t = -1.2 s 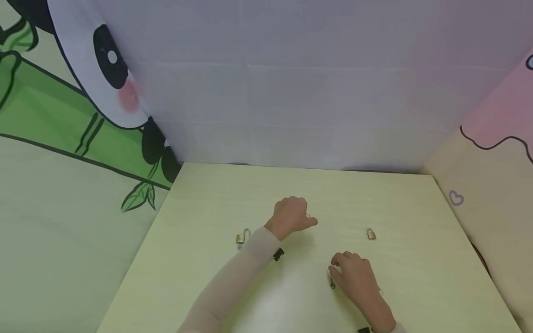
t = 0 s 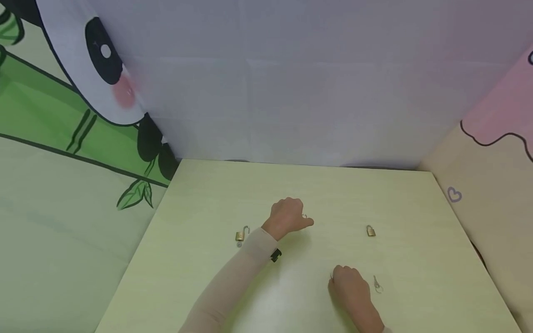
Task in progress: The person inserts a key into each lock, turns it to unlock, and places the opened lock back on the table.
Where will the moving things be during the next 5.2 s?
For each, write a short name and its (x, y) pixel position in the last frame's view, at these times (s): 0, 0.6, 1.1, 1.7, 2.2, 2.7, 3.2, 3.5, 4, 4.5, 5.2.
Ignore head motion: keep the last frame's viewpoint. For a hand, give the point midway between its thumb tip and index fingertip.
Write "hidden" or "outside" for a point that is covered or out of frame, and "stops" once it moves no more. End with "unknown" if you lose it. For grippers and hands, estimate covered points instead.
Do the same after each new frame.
small key with ring: (331, 277) (326, 276) (314, 259) (307, 242) (305, 233) stops
right hand: (329, 282) (322, 278) (309, 258) (302, 244) (300, 235) (299, 233) (299, 229) (295, 232) stops

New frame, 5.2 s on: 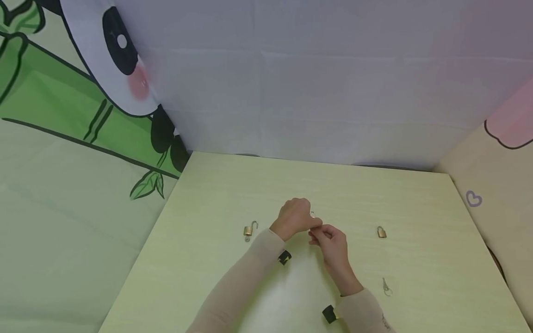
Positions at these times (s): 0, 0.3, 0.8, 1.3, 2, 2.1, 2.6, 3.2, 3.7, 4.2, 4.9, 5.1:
small key with ring: (311, 230) (309, 231) (310, 230) (309, 232) (308, 231) (308, 232) (305, 235) (314, 236) (313, 242) stops
left hand: (302, 220) (301, 220) (299, 221) (301, 220) (300, 220) (301, 220) (300, 222) (305, 229) (305, 235) (302, 238) (305, 232) (314, 229)
right hand: (304, 229) (302, 229) (302, 230) (301, 229) (301, 229) (301, 229) (299, 231) (313, 236) (326, 241) (333, 247) (354, 251) (364, 254)

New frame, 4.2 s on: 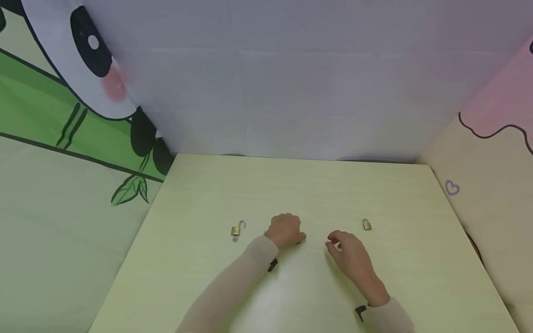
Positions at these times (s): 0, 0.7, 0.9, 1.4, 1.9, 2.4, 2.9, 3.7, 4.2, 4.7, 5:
small brass padlock: (366, 225) (366, 225) (366, 225) (366, 225) hidden hidden hidden (345, 224) (338, 225) (335, 224) (334, 223)
small silver key with ring: (373, 277) (373, 277) (373, 277) (373, 277) (373, 277) (373, 277) (373, 277) (372, 274) (371, 273) (349, 265) (340, 263)
left hand: (290, 235) (292, 229) (301, 225) (337, 223) (360, 223) (363, 222) (362, 221) (332, 226) (326, 227) stops
right hand: (320, 242) (340, 245) (349, 247) (367, 255) (376, 264) (380, 268) (375, 267) (367, 279) (366, 277) (343, 267) (334, 265)

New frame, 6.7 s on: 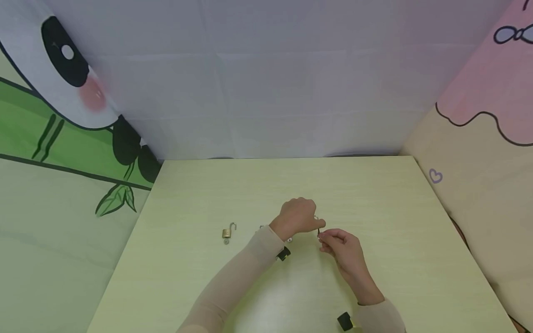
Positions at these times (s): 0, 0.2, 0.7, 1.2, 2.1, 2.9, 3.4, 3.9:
small brass padlock: (316, 218) (317, 218) (317, 217) (315, 216) (316, 215) (317, 218) (319, 219) (330, 227)
left hand: (306, 221) (306, 221) (306, 222) (304, 220) (302, 221) (305, 222) (308, 223) (318, 231)
right hand: (313, 234) (313, 233) (312, 230) (309, 232) (304, 230) (315, 236) (330, 238) (333, 242)

